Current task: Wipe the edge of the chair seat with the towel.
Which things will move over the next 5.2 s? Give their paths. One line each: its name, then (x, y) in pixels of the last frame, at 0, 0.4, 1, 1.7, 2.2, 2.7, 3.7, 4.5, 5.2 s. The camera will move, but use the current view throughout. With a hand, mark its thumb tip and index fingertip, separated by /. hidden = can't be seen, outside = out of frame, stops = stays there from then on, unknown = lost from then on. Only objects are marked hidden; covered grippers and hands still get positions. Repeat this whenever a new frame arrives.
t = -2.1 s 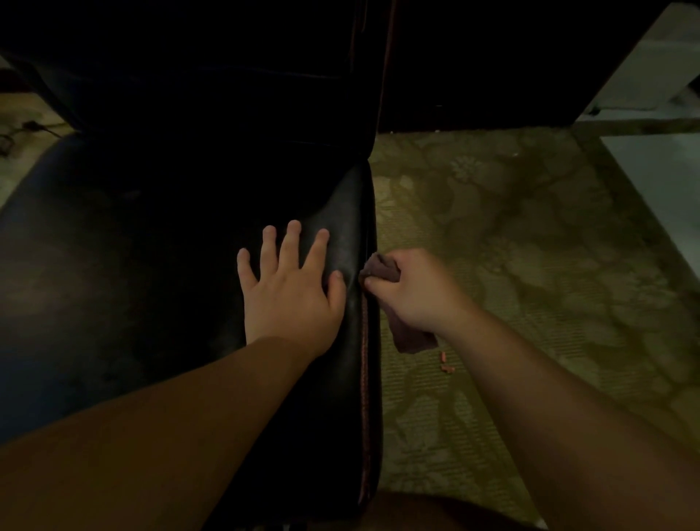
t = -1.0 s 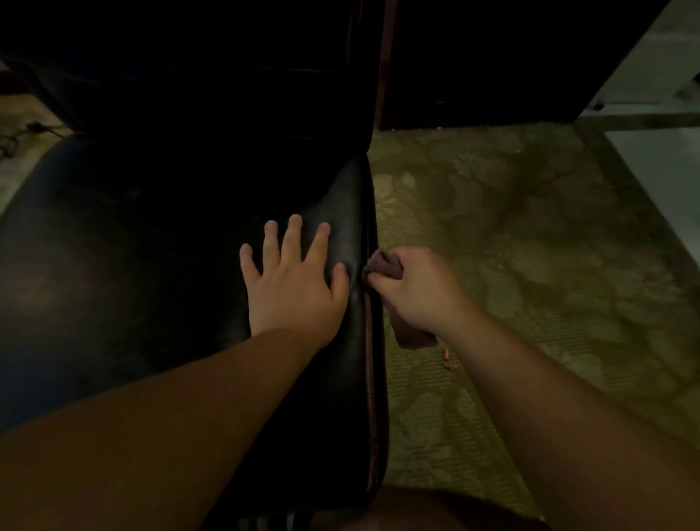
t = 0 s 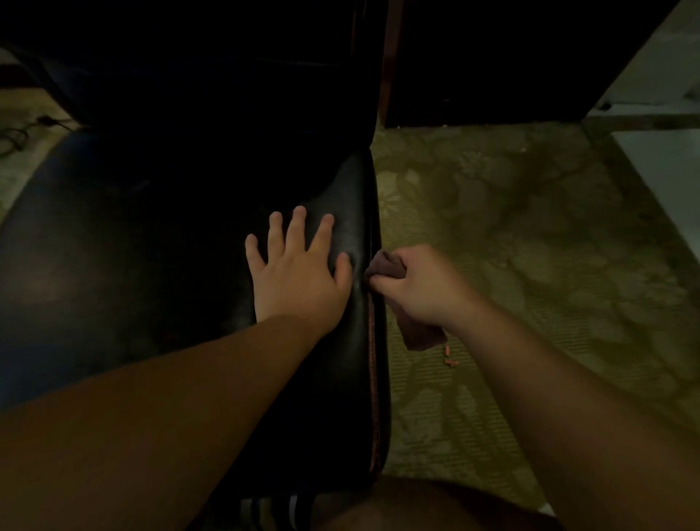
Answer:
small mauve towel: (405, 307) (404, 306) (410, 311) (417, 311) (410, 316) (406, 308) (411, 316) (415, 334) (420, 340)
left hand: (341, 251)/(323, 210) (342, 251)/(324, 210) (342, 248)/(323, 208) (346, 278)/(348, 236) (358, 321)/(352, 267) stops
right hand: (369, 279)/(384, 288) (369, 279)/(388, 287) (370, 289)/(389, 297) (385, 282)/(390, 271) (373, 288)/(377, 289) (374, 281)/(380, 285) (379, 291)/(390, 299) (378, 309)/(394, 318) (376, 318)/(394, 325)

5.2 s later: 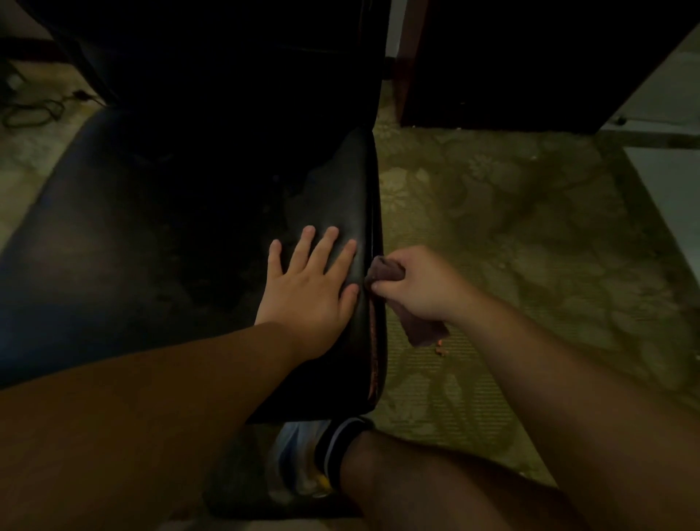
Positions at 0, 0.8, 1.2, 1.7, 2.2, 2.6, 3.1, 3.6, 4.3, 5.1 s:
small mauve towel: (406, 307) (405, 302) (413, 312) (413, 307) (413, 309) (416, 308) (421, 309) (423, 314) (445, 342) (417, 343)
left hand: (354, 282)/(349, 237) (357, 275)/(355, 233) (357, 276)/(356, 233) (360, 271)/(357, 229) (361, 269)/(356, 227) (362, 266)/(358, 225) (364, 265)/(359, 224) (364, 263)/(359, 223) (357, 358)/(369, 268) (331, 376)/(360, 281)
right hand: (370, 286)/(384, 291) (377, 279)/(388, 284) (376, 294)/(386, 297) (382, 287)/(394, 292) (382, 290)/(395, 295) (383, 290)/(399, 293) (388, 292)/(404, 294) (387, 295)/(402, 297) (418, 277)/(409, 295) (379, 318)/(376, 314)

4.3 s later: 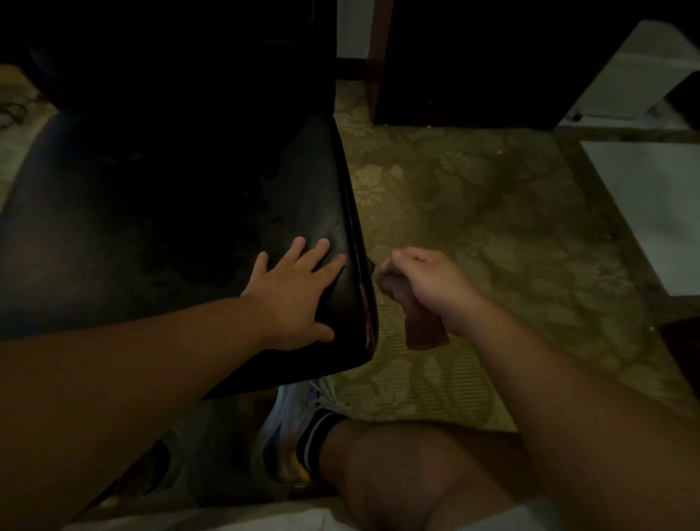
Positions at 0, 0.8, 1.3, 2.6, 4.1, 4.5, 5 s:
small mauve towel: (415, 311) (389, 313) (381, 325) (379, 325) (392, 342) (389, 341) (394, 343)
left hand: (335, 331)/(343, 248) (311, 350)/(335, 261) (304, 354)/(329, 266) (308, 350)/(330, 266) (310, 349)/(331, 266) stops
right hand: (388, 253)/(381, 270) (354, 294)/(351, 289) (349, 300)/(350, 302) (350, 306)/(342, 300) (356, 327)/(348, 319) (354, 326)/(350, 319) (359, 323)/(361, 310)

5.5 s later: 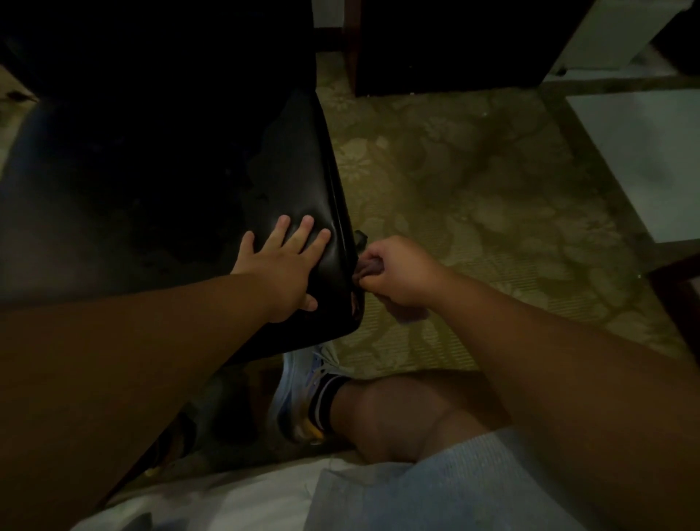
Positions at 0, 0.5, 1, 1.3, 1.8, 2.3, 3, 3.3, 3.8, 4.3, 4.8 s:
small mauve towel: (394, 297) (397, 296) (402, 299) (405, 301) (415, 296) (409, 301) (405, 300) (411, 310) (421, 323) (385, 330) (386, 277)
left hand: (315, 304)/(323, 225) (317, 299)/(326, 222) (324, 291)/(328, 215) (327, 288)/(331, 212) (327, 283)/(331, 213) (339, 303)/(337, 244) (337, 300)/(337, 243) (336, 299)/(338, 243) (338, 298)/(338, 243) (337, 295)/(338, 240) (343, 286)/(341, 232)
right hand: (359, 282)/(356, 276) (363, 283)/(362, 277) (363, 283)/(366, 278) (364, 282)/(370, 279) (381, 281)/(381, 269) (372, 288)/(373, 281) (366, 284)/(373, 279) (369, 296)/(381, 288) (386, 310)/(389, 298) (366, 307)/(371, 302) (373, 240)/(379, 250)

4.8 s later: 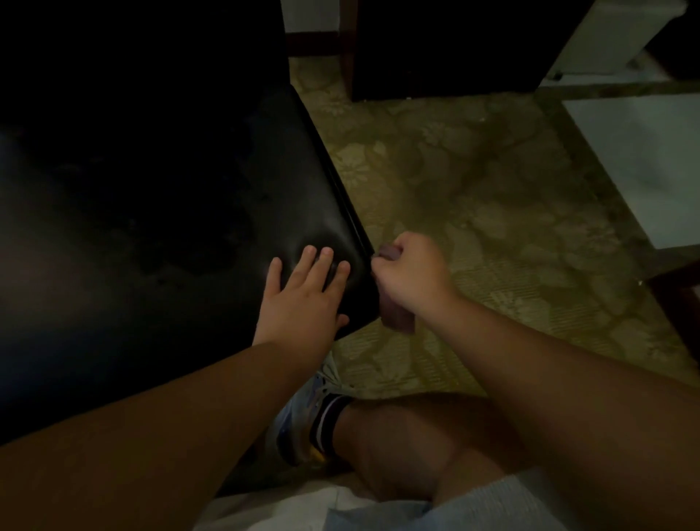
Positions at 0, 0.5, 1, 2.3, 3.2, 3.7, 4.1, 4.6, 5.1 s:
small mauve towel: (393, 296) (382, 271) (304, 326) (343, 319) (432, 293) (411, 298) (413, 296) (417, 291) (424, 288)
black leather swivel chair: (159, 184) (138, 185) (102, 175) (86, 201) (176, 193) (195, 187) (186, 189) stops
left hand: (348, 305)/(345, 249) (338, 322)/(342, 254) (142, 413)/(153, 369) (221, 315)/(241, 278) (322, 263)/(337, 217) (320, 259)/(340, 201) stops
right hand: (379, 257)/(385, 267) (361, 257)/(361, 260) (278, 298)/(276, 298) (319, 271)/(323, 265) (411, 270)/(406, 265) (408, 276)/(403, 272) (402, 276)/(399, 273) (404, 267)/(400, 260) (403, 264)/(400, 256)

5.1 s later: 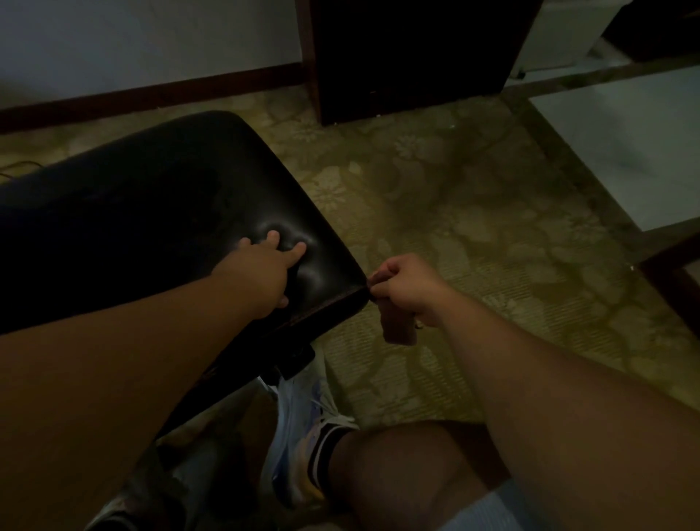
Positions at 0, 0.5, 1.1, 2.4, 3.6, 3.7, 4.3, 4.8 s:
small mauve towel: (396, 315) (395, 311) (393, 312) (387, 311) (381, 302) (378, 306) (370, 291) (365, 288)
right hand: (373, 293)/(368, 286) (372, 289)/(368, 284) (372, 287)/(369, 283) (358, 284)/(357, 281) (355, 279)/(351, 278) (352, 285)/(346, 282) (351, 273)/(345, 272) (350, 276)/(345, 274)

